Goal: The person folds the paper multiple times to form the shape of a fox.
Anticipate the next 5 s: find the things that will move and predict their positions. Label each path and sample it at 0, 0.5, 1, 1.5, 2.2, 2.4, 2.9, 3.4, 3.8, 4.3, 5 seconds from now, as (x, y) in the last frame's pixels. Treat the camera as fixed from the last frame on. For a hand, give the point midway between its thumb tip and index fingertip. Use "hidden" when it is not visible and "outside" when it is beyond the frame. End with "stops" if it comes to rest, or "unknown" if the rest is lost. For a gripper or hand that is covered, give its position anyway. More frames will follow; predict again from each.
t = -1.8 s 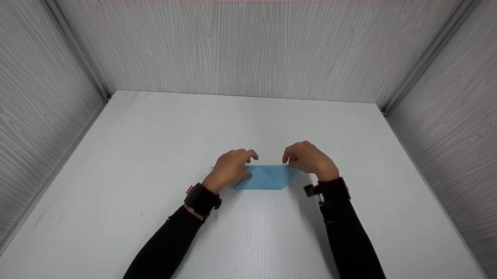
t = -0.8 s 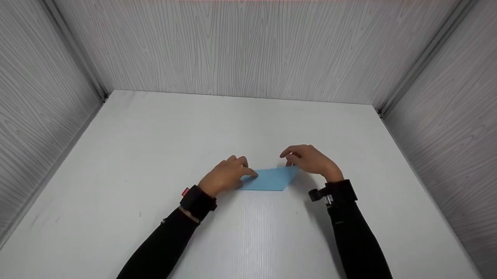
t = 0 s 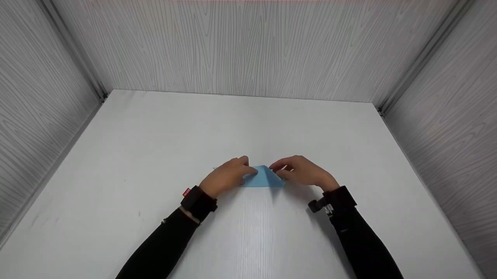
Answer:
right hand: (271, 167) (265, 175) (264, 178) (263, 179) (264, 175) (264, 172) (263, 171) (262, 171) (262, 172) (263, 172) (272, 178)

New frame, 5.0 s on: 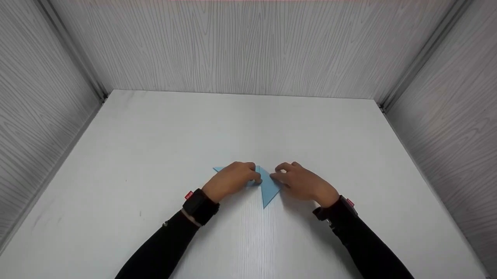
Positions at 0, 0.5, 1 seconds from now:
right hand: (273, 176) (279, 179) (286, 184)

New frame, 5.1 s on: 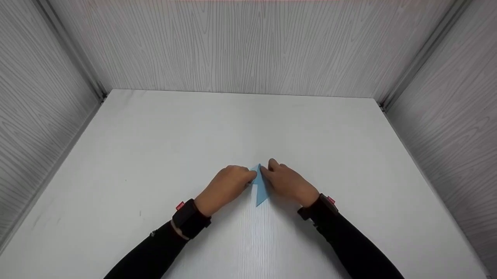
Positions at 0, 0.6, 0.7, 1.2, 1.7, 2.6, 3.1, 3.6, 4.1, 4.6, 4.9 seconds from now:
left hand: (249, 178) (248, 184) (248, 185) (249, 187) (251, 184) (248, 187) (248, 189) (245, 167) stops
right hand: (263, 170) (263, 172) (266, 175) (265, 180) stops

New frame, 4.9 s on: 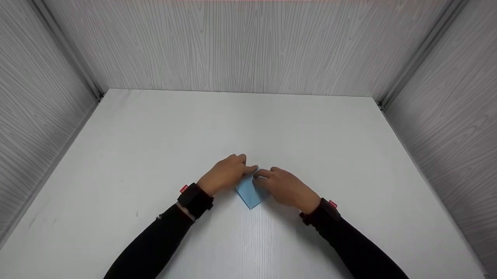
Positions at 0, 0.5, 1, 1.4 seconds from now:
left hand: (246, 167) (245, 167) (239, 170) (234, 172)

